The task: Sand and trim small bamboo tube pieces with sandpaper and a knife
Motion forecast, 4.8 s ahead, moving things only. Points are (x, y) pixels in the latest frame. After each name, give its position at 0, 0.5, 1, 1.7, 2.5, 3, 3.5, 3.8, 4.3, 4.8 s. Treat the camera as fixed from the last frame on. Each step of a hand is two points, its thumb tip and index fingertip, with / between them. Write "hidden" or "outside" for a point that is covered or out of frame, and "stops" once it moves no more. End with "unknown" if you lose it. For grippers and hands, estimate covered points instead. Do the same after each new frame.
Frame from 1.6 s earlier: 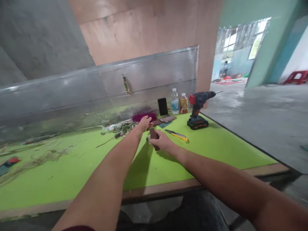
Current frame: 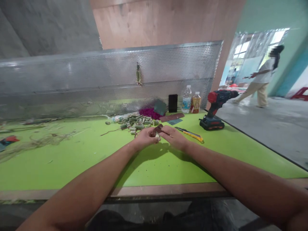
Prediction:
brown sandpaper strip: (158, 130) (157, 131) (157, 132) (160, 129) (159, 131) (168, 125) (160, 128) stops
short pale green bamboo tube: (158, 136) (157, 136) (157, 137) (158, 135) (159, 137) (159, 129) (158, 136) stops
left hand: (163, 139)/(160, 136) (160, 140)/(158, 138) (160, 141)/(157, 138) (161, 139)/(160, 135) (163, 140)/(163, 135) (161, 134)/(162, 127) (163, 138)/(162, 132) (163, 139)/(163, 136) stops
right hand: (160, 134)/(160, 138) (159, 135)/(160, 139) (158, 136)/(159, 139) (161, 134)/(161, 135) (160, 134)/(159, 137) (166, 125)/(169, 129) (160, 134)/(161, 135) (161, 133)/(164, 135) (161, 134)/(162, 137) (161, 135)/(161, 138)

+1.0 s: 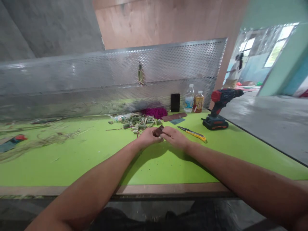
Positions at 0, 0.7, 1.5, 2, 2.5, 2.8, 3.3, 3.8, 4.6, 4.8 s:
brown sandpaper strip: (159, 131) (163, 128) (161, 131) (170, 125) (162, 128) (164, 129) (164, 128) stops
short pale green bamboo tube: (159, 137) (160, 134) (161, 136) (161, 128) (160, 135) (161, 135) (161, 135) (161, 135) (161, 134) (162, 133)
left hand: (162, 141)/(160, 138) (164, 139)/(162, 135) (165, 139)/(165, 134) (163, 133)/(164, 127) (165, 137)/(164, 131) (165, 138)/(165, 135) (166, 139)/(164, 135) (165, 140)/(164, 136) (165, 139)/(165, 132) (165, 136)/(164, 131)
right hand: (161, 135)/(162, 139) (164, 133)/(164, 135) (162, 133)/(162, 136) (168, 124)/(171, 128) (162, 133)/(164, 135) (164, 132)/(166, 134) (163, 133)/(165, 136) (163, 134)/(164, 137) (164, 132)/(164, 135) (163, 131)/(166, 135)

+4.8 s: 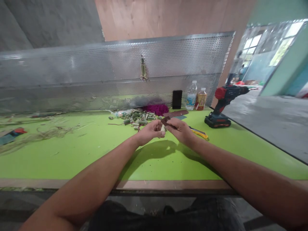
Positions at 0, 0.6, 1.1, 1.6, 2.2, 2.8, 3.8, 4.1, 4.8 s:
brown sandpaper strip: (167, 123) (165, 126) (166, 125) (167, 124) (171, 127) (166, 125) (163, 128) stops

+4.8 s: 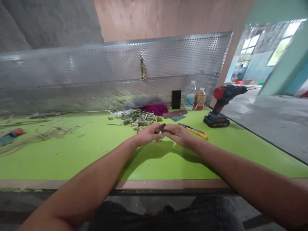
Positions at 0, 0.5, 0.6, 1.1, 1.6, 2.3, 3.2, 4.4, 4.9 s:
brown sandpaper strip: (163, 128) (162, 129) (164, 126) (165, 126) (170, 129) (170, 128) (168, 132) (165, 127) (170, 130)
right hand: (164, 132)/(164, 135) (164, 133)/(164, 135) (164, 132)/(163, 134) (165, 131)/(166, 134) (165, 127)/(169, 130) (166, 127)/(169, 131) (165, 130)/(169, 134) (165, 132)/(169, 135) (166, 129)/(171, 133)

